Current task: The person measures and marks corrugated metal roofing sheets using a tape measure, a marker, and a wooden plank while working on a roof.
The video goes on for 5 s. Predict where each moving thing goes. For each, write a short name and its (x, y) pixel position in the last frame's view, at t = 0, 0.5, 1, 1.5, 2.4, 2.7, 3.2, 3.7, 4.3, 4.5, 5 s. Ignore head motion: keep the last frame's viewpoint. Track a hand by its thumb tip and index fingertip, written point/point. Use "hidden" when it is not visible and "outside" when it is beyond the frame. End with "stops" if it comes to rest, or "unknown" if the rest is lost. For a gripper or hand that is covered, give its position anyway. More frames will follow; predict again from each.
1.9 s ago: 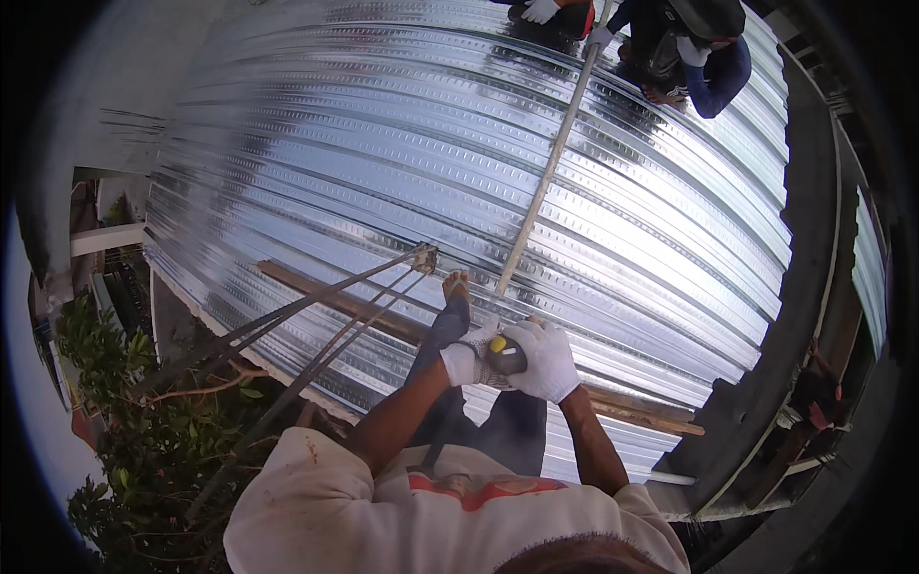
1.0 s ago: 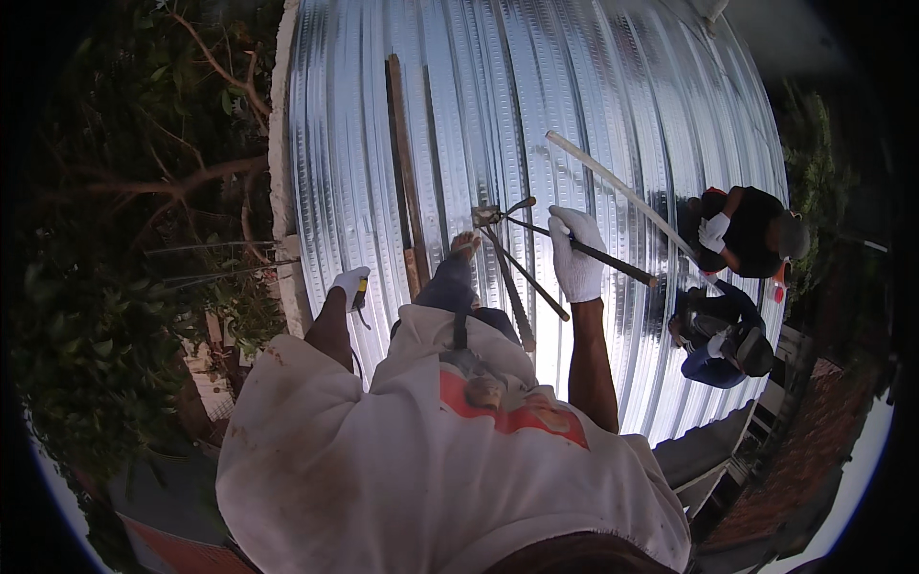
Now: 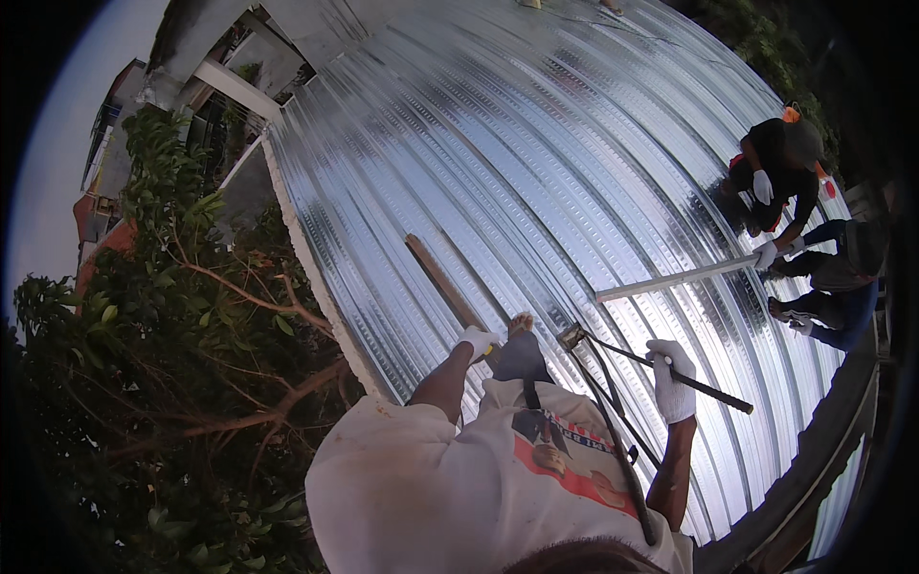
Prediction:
yellow and black tape measure: (487, 350) (467, 323) (447, 296) (428, 270) (382, 248) (375, 288) (375, 207) (353, 139) (362, 73) (357, 66) (351, 57)
blue marker: hidden hidden hidden hidden hidden hidden (485, 129) (393, 92) hidden hidden hidden
left hand: (506, 338)/(496, 342) (516, 306)/(505, 297) (459, 317)/(450, 319) (447, 257)/(436, 257) (401, 231)/(393, 236) (385, 271)/(381, 280) (384, 192)/(380, 203) (353, 124)/(361, 133) (353, 65)/(361, 69) (349, 60)/(357, 69) (350, 56)/(351, 62)
right hand: (664, 357)/(658, 347) (650, 401)/(668, 386) (651, 415)/(650, 411) (611, 373)/(609, 374) (597, 266)/(596, 271) (564, 168)/(566, 173) (476, 129)/(483, 139) (388, 93)/(393, 100) (356, 67)/(363, 75) (354, 61)/(359, 68) (341, 54)/(352, 56)

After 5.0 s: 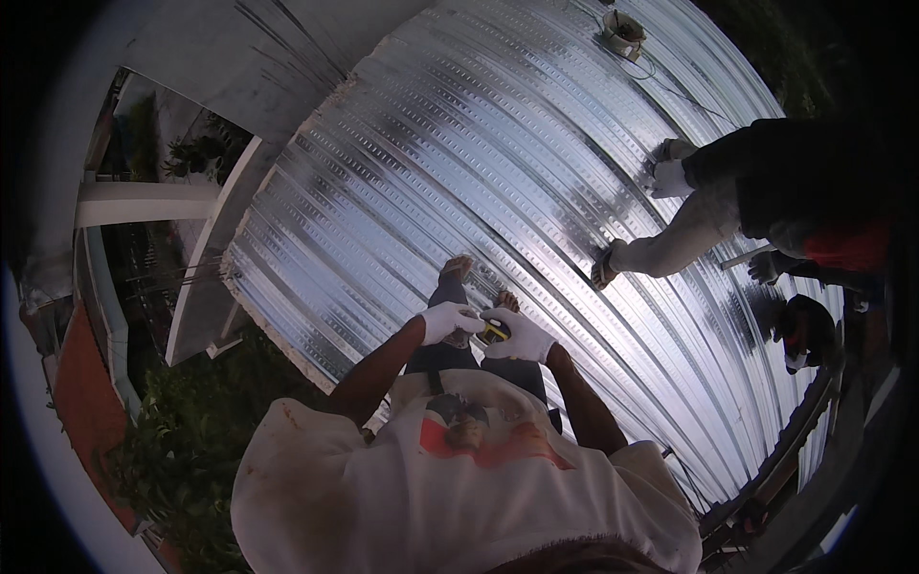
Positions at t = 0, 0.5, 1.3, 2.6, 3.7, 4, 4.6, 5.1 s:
yellow and black tape measure: (492, 331) (548, 316) (549, 275) (573, 286) (622, 335) (627, 338) stops
left hand: (482, 322)/(480, 324) (380, 155)/(387, 159) (414, 149)/(414, 153) (468, 163)/(466, 165) (581, 283)/(581, 275) (593, 292)/(593, 283) stops
right hand: (488, 351)/(485, 316) (541, 324)/(540, 303) (541, 285)/(543, 267) (570, 291)/(572, 278) (622, 334)/(627, 328) (623, 338)/(628, 336) (622, 342)/(617, 331) (615, 332)/(617, 328)

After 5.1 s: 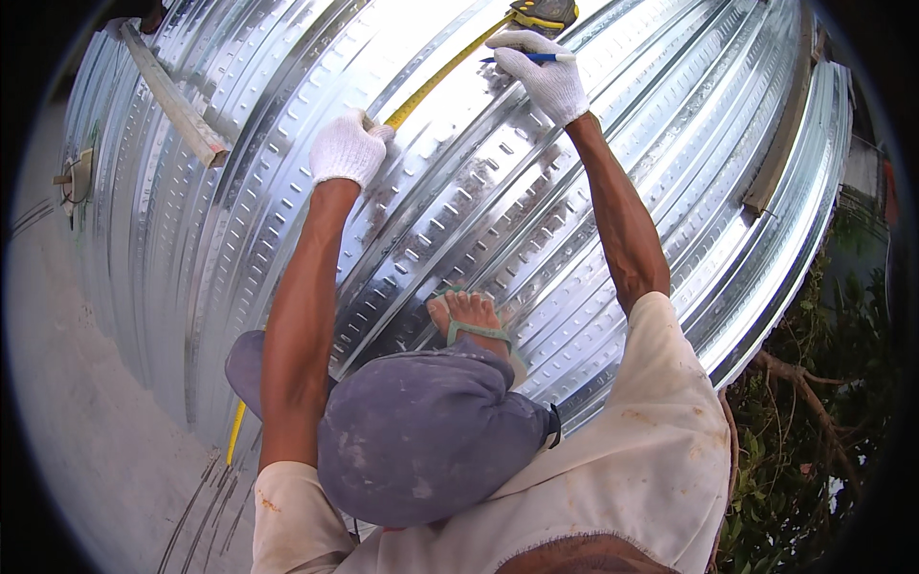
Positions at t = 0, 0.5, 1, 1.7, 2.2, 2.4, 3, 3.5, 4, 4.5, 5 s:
yellow and black tape measure: (546, 13) (546, 13) (546, 13) (546, 13) outside outside outside (517, 2) (517, 13) (506, 11) outside
blue marker: (528, 57) (479, 90) (471, 96) (480, 87) outside outside outside hidden hidden hidden hidden
left hand: (390, 129)/(366, 133) (388, 131)/(363, 135) (390, 130)/(373, 134) (390, 128)/(373, 132) (382, 143)/(363, 143) (349, 176)/(335, 176) (331, 184)/(326, 183) (323, 182)/(324, 192) (317, 190)/(319, 192) (270, 223)/(272, 240) (180, 268)/(184, 266)
right hand: (500, 52)/(491, 44) (444, 95)/(440, 87) (437, 103)/(431, 95) (454, 88)/(449, 78) (529, 9)/outside (531, 2)/outside (522, 2)/outside (520, 14)/outside (514, 25)/(516, 9) (515, 24)/outside outside

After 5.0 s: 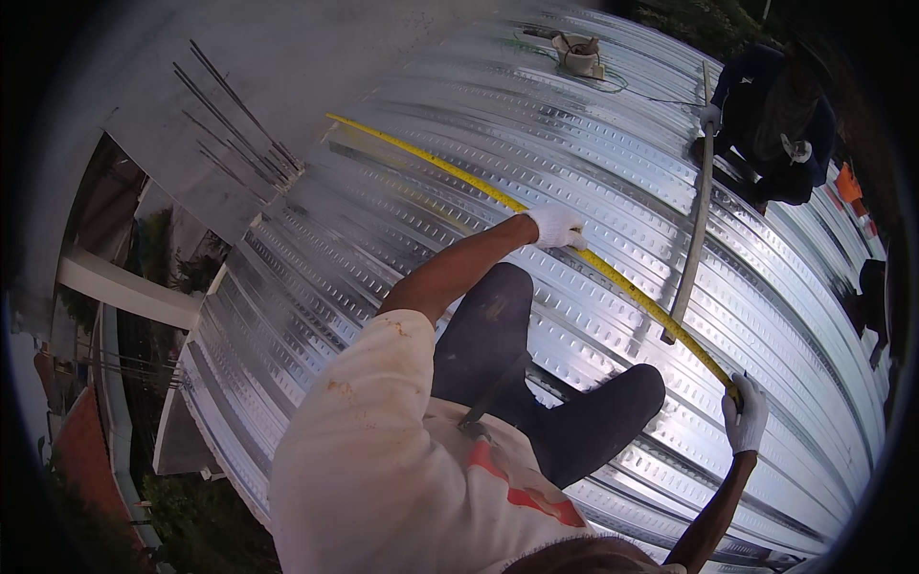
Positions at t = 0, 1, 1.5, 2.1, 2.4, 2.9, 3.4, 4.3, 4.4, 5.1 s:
yellow and black tape measure: (737, 393) (762, 342) (778, 335) (772, 298) (771, 276) (767, 263) (773, 265) (770, 265) (770, 270) (734, 315)
blue marker: hidden hidden hidden hidden hidden hidden (738, 239) (773, 264) (774, 269) (740, 313)
left hand: (582, 248)/(570, 239) (632, 218)/(620, 210) (655, 218)/(643, 211) (675, 242)/(687, 223) (684, 231)/(693, 204) (689, 232)/(698, 204) stops
right hand: (730, 400)/(737, 379) (759, 347)/(759, 333) (777, 337)/(777, 326) (771, 301)/(771, 291) (769, 280)/(769, 268) (767, 268)/(770, 254) (733, 229)/(732, 227) (770, 270)/(775, 253) (769, 276)/(774, 258) (733, 314)/(742, 304)

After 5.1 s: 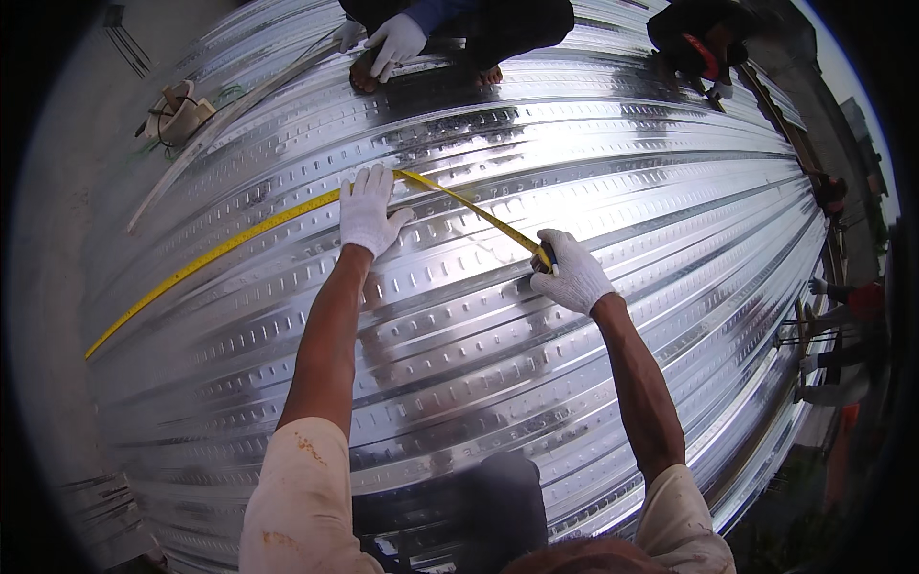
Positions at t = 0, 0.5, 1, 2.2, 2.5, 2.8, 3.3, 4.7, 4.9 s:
yellow and black tape measure: (544, 258) (554, 411) (551, 524) (516, 539) (528, 533) (540, 526) (554, 517) hidden (530, 537)
blue marker: (550, 257) hidden hidden hidden hidden hidden (570, 526) (548, 525) (553, 519)
long pale wooden plank: (223, 119) (223, 119) (223, 119) (223, 119) (223, 119) (223, 119) (223, 119) (223, 119) (528, 425)
left hand: (407, 210)/(389, 171) (332, 325)/(323, 323) (298, 442)/(269, 416) (455, 457)/(456, 453) (471, 495)/(462, 486) (470, 502)/(468, 487) (325, 493)/(333, 473) (467, 468)/(445, 433) (521, 445)/(497, 403)
right hand: (541, 273)/(545, 237) (547, 443)/(549, 401) (539, 560)/(548, 519) (496, 561)/(518, 535) (503, 555)/(521, 535) (523, 535)/(551, 518) (559, 525)/(582, 514) (534, 527)/(552, 514) (540, 522)/(557, 509)

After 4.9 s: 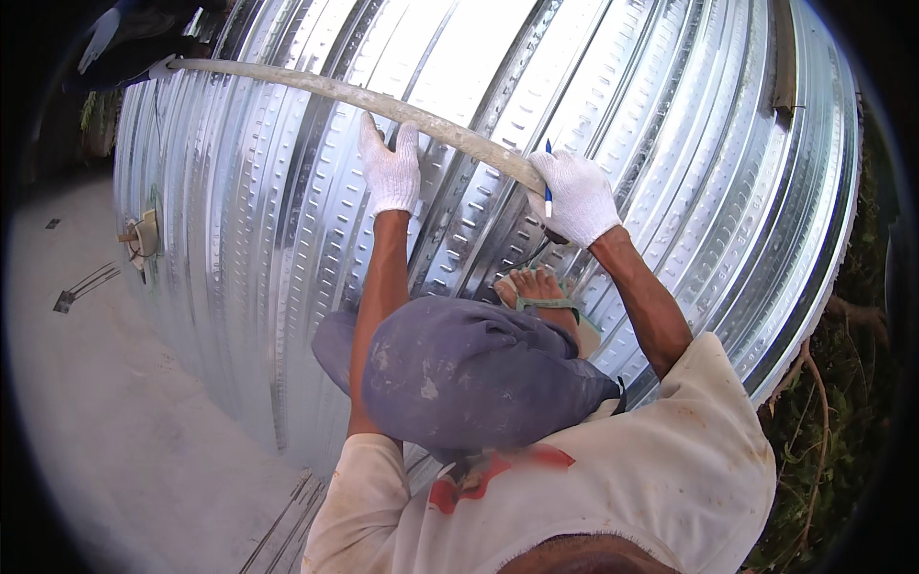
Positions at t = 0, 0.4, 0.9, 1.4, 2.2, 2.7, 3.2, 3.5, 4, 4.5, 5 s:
blue marker: (549, 179) (559, 171) (559, 180) (565, 174) (568, 173) (568, 175) (500, 74) (327, 60) (295, 55) (386, 53) (451, 99)
long pale wooden plank: (373, 102) (389, 96) (387, 101) (389, 97) (337, 85) (335, 84) (358, 89) (327, 92) (315, 80) (366, 94) (387, 97)
left hand: (412, 124)/(366, 116) (422, 112)/(369, 102) (419, 120)/(369, 104) (424, 117)/(374, 103) (432, 121)/(378, 105) (441, 119)/(378, 104) (441, 119)/(380, 101) (435, 127)/(375, 110) (443, 122)/(384, 100) (445, 123)/(382, 104) (441, 114)/(380, 98)
right hand: (536, 192)/(536, 162) (547, 179)/(546, 151) (546, 192)/(542, 157) (551, 184)/(548, 155) (553, 184)/(549, 152) (554, 184)/(549, 151) (511, 72)/(501, 65) (326, 50)/(326, 56) (287, 60)/(285, 62) (370, 64)/(376, 65) (455, 105)/(448, 100)

